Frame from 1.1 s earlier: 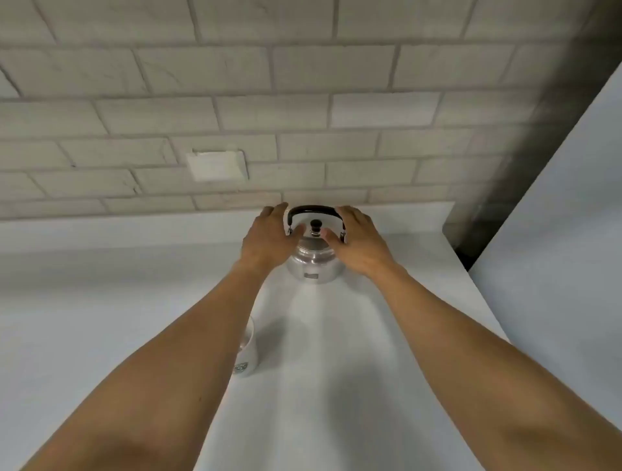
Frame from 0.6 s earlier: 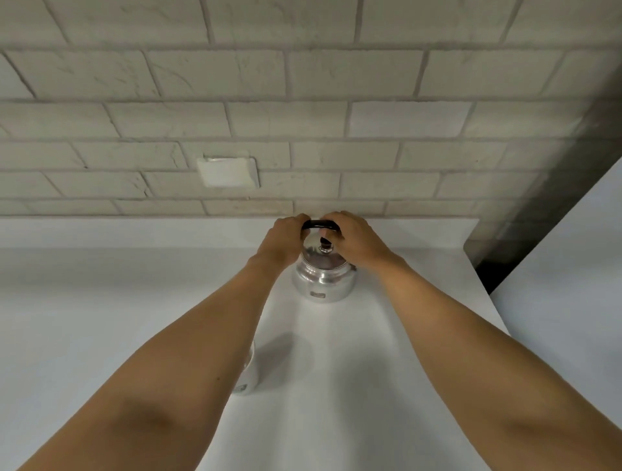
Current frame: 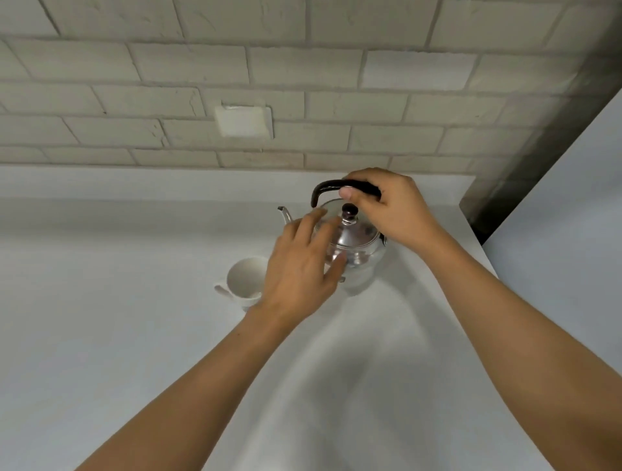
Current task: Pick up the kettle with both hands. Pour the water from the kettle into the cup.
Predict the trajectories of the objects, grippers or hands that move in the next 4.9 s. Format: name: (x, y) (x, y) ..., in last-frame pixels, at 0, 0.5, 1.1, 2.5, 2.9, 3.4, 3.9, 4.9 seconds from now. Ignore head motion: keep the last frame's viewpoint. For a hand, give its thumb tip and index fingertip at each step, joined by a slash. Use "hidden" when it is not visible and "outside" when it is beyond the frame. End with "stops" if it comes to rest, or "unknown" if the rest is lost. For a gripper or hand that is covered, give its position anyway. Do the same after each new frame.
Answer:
silver metal kettle with black handle: (348, 249) (343, 279) (347, 280) (347, 267) (345, 262) (343, 260) (341, 257) (340, 270)
left hand: (340, 255)/(334, 222) (360, 279)/(327, 230) (355, 272)/(320, 235) (335, 251)/(321, 225) (331, 248)/(321, 226) (327, 244)/(320, 222) (322, 243)/(320, 223) (336, 259)/(322, 231)
right hand: (343, 188)/(340, 182) (326, 223)/(324, 213) (286, 229)/(283, 211) (247, 226)/(243, 210) (242, 224)/(236, 208) (241, 222)/(241, 209) (237, 221)/(237, 208) (254, 223)/(249, 206)

